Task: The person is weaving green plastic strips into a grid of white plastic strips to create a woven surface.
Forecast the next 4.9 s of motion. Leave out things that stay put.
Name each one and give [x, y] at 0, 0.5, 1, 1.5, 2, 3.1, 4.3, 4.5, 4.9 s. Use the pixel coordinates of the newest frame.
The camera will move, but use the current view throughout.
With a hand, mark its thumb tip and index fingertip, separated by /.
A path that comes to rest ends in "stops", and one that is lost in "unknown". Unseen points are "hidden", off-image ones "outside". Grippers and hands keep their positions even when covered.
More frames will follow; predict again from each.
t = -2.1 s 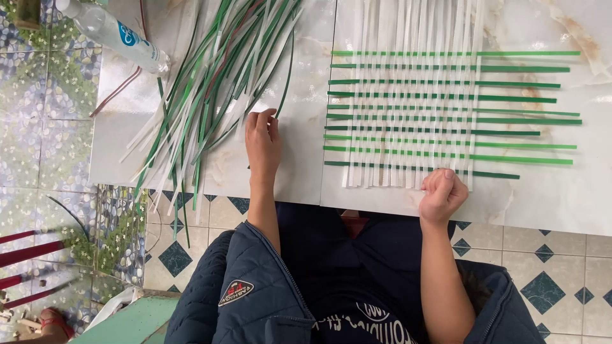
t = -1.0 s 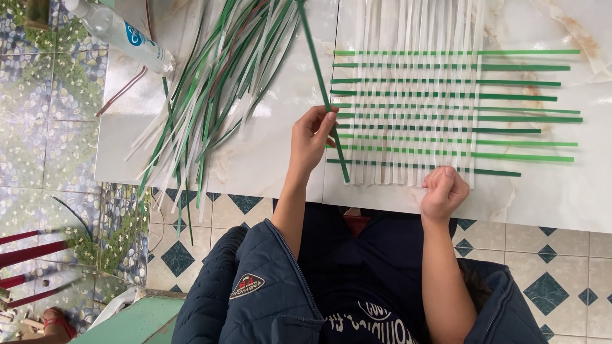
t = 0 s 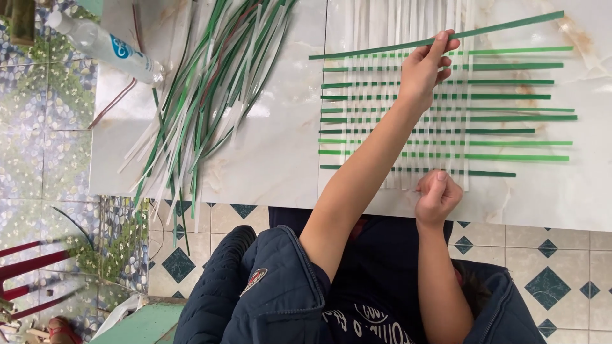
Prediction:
dark green plastic strip: [437, 40] [448, 39] [439, 37] [390, 43] [270, 60] [261, 90] stops
left hand: [444, 33]/[454, 34] [455, 29]/[464, 31] [450, 27]/[459, 25] [406, 37]/[421, 43] [259, 102]/[261, 95] [201, 66]/[201, 66] [190, 60]/[195, 58] [195, 62]/[201, 58] [195, 60]/[198, 60]

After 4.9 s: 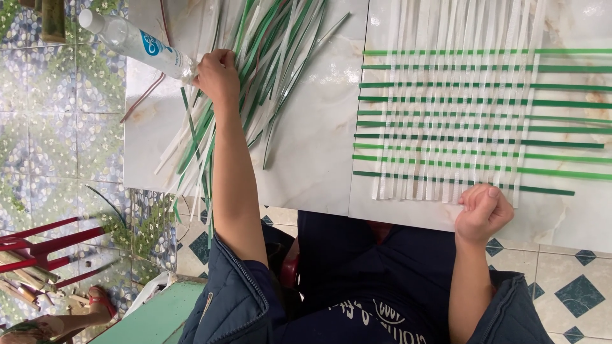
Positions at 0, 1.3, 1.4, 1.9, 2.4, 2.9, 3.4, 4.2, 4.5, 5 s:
light green plastic strip: hidden hidden hidden [226, 58] [221, 45] [241, 29] [514, 124] [475, 136] [523, 188] [514, 187]
left hand: [228, 55]/[231, 54] [230, 60]/[235, 54] [230, 60]/[235, 55] [230, 60]/[233, 57] [219, 42]/[221, 41] [241, 32]/[246, 34] [452, 125]/[453, 125] [444, 145]/[452, 137] [458, 187]/[468, 186] [463, 195]/[476, 189]
right hand: [495, 188]/[471, 211] [494, 187]/[471, 211] [495, 188]/[471, 211] [495, 186]/[472, 210] [496, 188]/[474, 212] [503, 193]/[480, 218] [498, 200]/[475, 223] [498, 197]/[473, 219] [488, 196]/[467, 192] [480, 192]/[469, 195]

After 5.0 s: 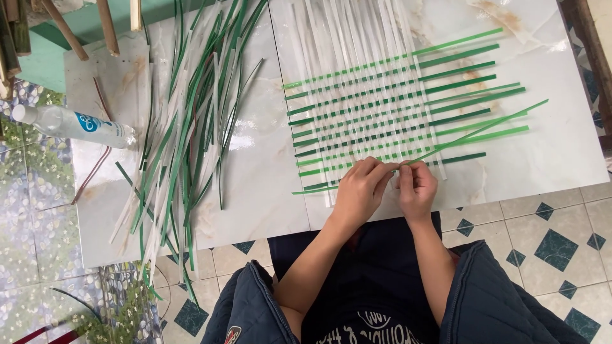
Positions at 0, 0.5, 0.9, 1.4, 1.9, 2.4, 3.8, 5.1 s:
light green plastic strip: [426, 155] [444, 162] [354, 95] [311, 82] [319, 75] [362, 76] [398, 41] [389, 40]
left hand: [389, 172]/[397, 164] [357, 175]/[350, 175] [309, 163]/[307, 163] [286, 176]/[302, 186] [296, 181]/[311, 186] [317, 176]/[323, 173] [361, 71]/[352, 52] [343, 71]/[337, 48]
right hand: [404, 167]/[399, 173] [421, 168]/[416, 176] [418, 169]/[413, 169] [415, 168]/[409, 169] [414, 166]/[409, 167] [417, 164]/[409, 166] [368, 54]/[377, 33] [370, 60]/[375, 43]

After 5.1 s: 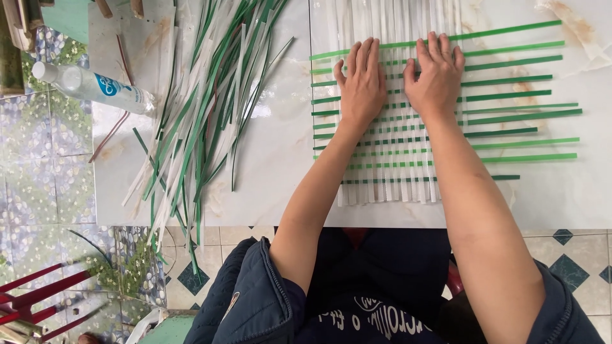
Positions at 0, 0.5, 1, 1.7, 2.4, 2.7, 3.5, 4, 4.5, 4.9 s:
light green plastic strip: [436, 40] [424, 41] [437, 80] [566, 23] [577, 26] [575, 22] [586, 21] [580, 21] [568, 14] [582, 15]
left hand: [378, 68]/[376, 41] [361, 78]/[379, 61] [387, 73]/[397, 68] [407, 80]/[405, 52] [403, 76]/[404, 57] [461, 69]/[457, 35] [460, 79]/[461, 49] stops
right hand: [410, 59]/[419, 41] [414, 62]/[422, 50] [398, 69]/[401, 40] [563, 13]/[541, 12] [558, 18]/[575, 11] [548, 16]/[568, 11] [553, 22]/[557, 29] [542, 24]/[551, 32] [549, 20]/[547, 26] [555, 17]/[542, 32]

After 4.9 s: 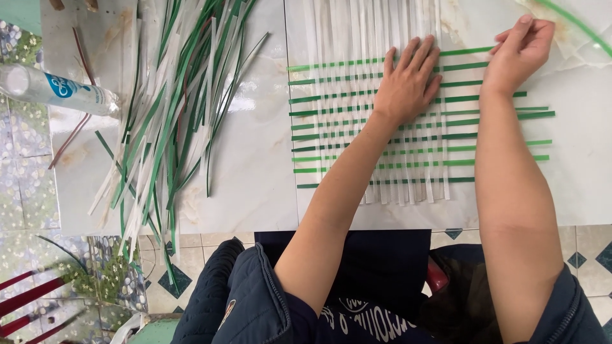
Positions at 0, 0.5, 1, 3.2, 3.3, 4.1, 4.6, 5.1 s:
light green plastic strip: [559, 13] [580, 22] [557, 5] [539, 27] [539, 27] [540, 32] stops
right hand: [533, 16]/[521, 31] [560, 19]/[557, 13] [519, 11]/[520, 20] [488, 19]/[476, 22] [488, 21]/[477, 24] [481, 24]/[474, 31] [480, 23]/[469, 27] [483, 23]/[471, 26]

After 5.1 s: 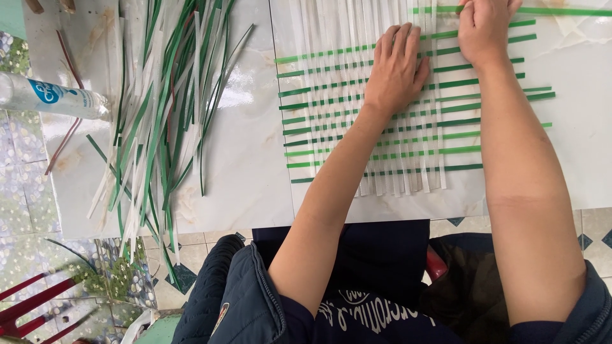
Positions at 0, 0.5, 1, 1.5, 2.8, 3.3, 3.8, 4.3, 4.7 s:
light green plastic strip: [535, 11] [527, 10] [524, 9] [526, 3] hidden [516, 7] [524, 5] [532, 2] outside
left hand: [426, 58]/[419, 30] [427, 58]/[416, 34] [426, 58]/[415, 31] [425, 59]/[418, 35] [424, 56]/[413, 30] [427, 57]/[407, 25] [426, 51]/[405, 27] [324, 297]/[342, 294] [302, 306]/[319, 304]
right hand: [477, 2]/[464, 7] [470, 4]/[458, 10] [456, 12]/[452, 7] [462, 5]/[463, 13] unknown

